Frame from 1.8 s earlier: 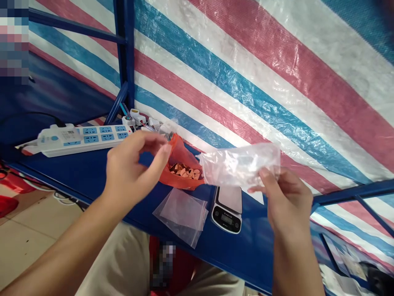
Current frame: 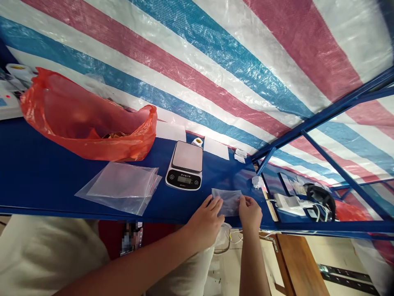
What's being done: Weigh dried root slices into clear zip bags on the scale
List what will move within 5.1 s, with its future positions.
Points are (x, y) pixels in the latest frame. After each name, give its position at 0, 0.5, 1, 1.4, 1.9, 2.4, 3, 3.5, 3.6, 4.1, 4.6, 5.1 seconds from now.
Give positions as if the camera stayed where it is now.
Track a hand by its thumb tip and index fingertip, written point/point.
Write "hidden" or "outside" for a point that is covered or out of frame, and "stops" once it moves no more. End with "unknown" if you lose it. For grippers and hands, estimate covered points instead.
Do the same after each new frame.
clear zip bag: (227, 202) (223, 203) (224, 204) (220, 211) (209, 225) (201, 237) (178, 238) (139, 232) (125, 221) (103, 185) (115, 186) (152, 177)
left hand: (222, 227)/(221, 223) (219, 229)/(216, 228) (215, 235)/(212, 234) (205, 243)/(204, 242) (191, 241)/(191, 258) (184, 232)/(189, 244) (154, 236)/(168, 236) (101, 230)/(122, 230) (89, 208)/(105, 218) (60, 167)/(80, 174) (93, 170)/(110, 176) (134, 166)/(141, 175)
right hand: (245, 197)/(243, 200) (232, 205)/(233, 193) (235, 206)/(238, 194) (240, 220)/(235, 232) (227, 229)/(225, 238) (224, 232)/(220, 230) (206, 213)/(207, 210) (171, 208)/(178, 188) (162, 195)/(172, 176) (149, 175)/(161, 163) (152, 182)/(166, 172) (176, 172)/(174, 181)

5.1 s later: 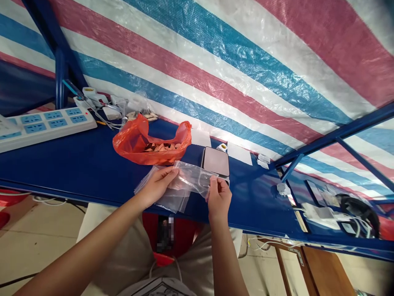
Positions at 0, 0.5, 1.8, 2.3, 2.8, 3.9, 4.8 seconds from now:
clear zip bag: (193, 179) (192, 180) (192, 179) (193, 181) (191, 180) (188, 183) (160, 206)
left hand: (181, 169)/(183, 177) (177, 167)/(180, 177) (177, 167)/(180, 175) (178, 169)/(180, 175) (177, 170)/(181, 177) (174, 163)/(174, 171) (141, 190)/(136, 176)
right hand: (213, 176)/(209, 183) (207, 182)/(208, 183) (208, 181)/(219, 174) (213, 178)/(216, 175) (215, 169)/(208, 178) (213, 173)/(205, 182) (177, 205)/(181, 207)

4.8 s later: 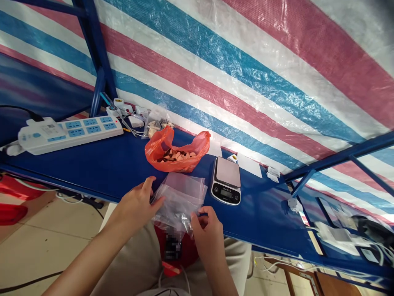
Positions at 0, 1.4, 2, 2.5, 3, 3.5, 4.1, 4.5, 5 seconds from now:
clear zip bag: (176, 211) (162, 192) hidden hidden hidden hidden hidden hidden hidden
stack of clear zip bags: (183, 187) (183, 187) (182, 197) (180, 198) (200, 191) (192, 198) (192, 190) stops
left hand: (160, 194)/(155, 180) (152, 214)/(159, 202) (182, 215)/(184, 196) (166, 201)/(163, 183) (186, 189)/(184, 184) (184, 196)/(185, 184) (186, 187)/(182, 176) stops
right hand: (192, 212)/(196, 214) (196, 227)/(192, 228) (202, 197)/(206, 197) (194, 196)/(197, 201) (215, 197)/(216, 195) (203, 204)/(212, 190) (204, 200)/(209, 187) (201, 198)/(207, 188) (209, 194)/(216, 178)

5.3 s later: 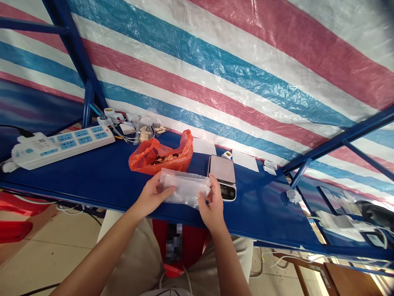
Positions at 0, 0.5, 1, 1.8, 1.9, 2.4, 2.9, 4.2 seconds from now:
stack of clear zip bags: (184, 188) (185, 189) (185, 191) (186, 190) (186, 190) (187, 191) (188, 192) (269, 189)
left hand: (178, 187)/(174, 175) (175, 187)/(172, 177) (176, 189)/(174, 180) (175, 187)/(174, 178) (175, 188)/(173, 179) (175, 189)/(175, 180) (177, 188)/(175, 182) (189, 180)/(187, 182)
right hand: (201, 192)/(206, 176) (202, 191)/(206, 181) (203, 196)/(206, 184) (202, 198)/(207, 191) (202, 196)/(208, 188) (200, 197)/(203, 189) (197, 195)/(199, 192) (293, 209)/(289, 214)

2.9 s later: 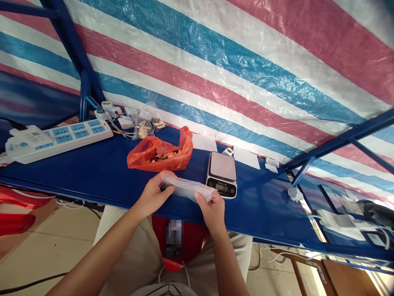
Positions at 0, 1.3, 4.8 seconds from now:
stack of clear zip bags: (188, 188) (271, 187) hidden
red plastic bag of root slices: (160, 152) (160, 152) (167, 141)
left hand: (176, 184)/(175, 178) (189, 177)/(187, 179) unknown
right hand: (197, 192)/(199, 189) (295, 208)/(290, 212) (175, 115)/(175, 107)

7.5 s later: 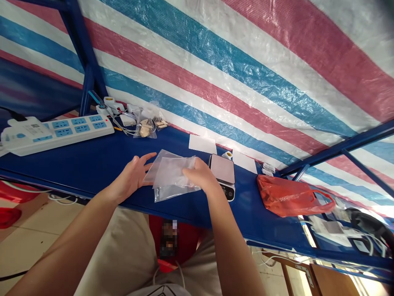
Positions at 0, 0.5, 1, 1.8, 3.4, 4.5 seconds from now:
stack of clear zip bags: (174, 174) (167, 164) (167, 172) (173, 168) (182, 152) (182, 152)
left hand: (141, 154)/(158, 154) (161, 166)/(154, 151) (166, 175)/(160, 156) (168, 169)/(166, 162) (117, 130)/(93, 143) (149, 116)/(145, 118)
right hand: (184, 171)/(189, 167) (183, 166)/(183, 163) (174, 178)/(185, 165) (190, 170)/(193, 162) (257, 209)/(259, 214) (255, 207)/(255, 210)

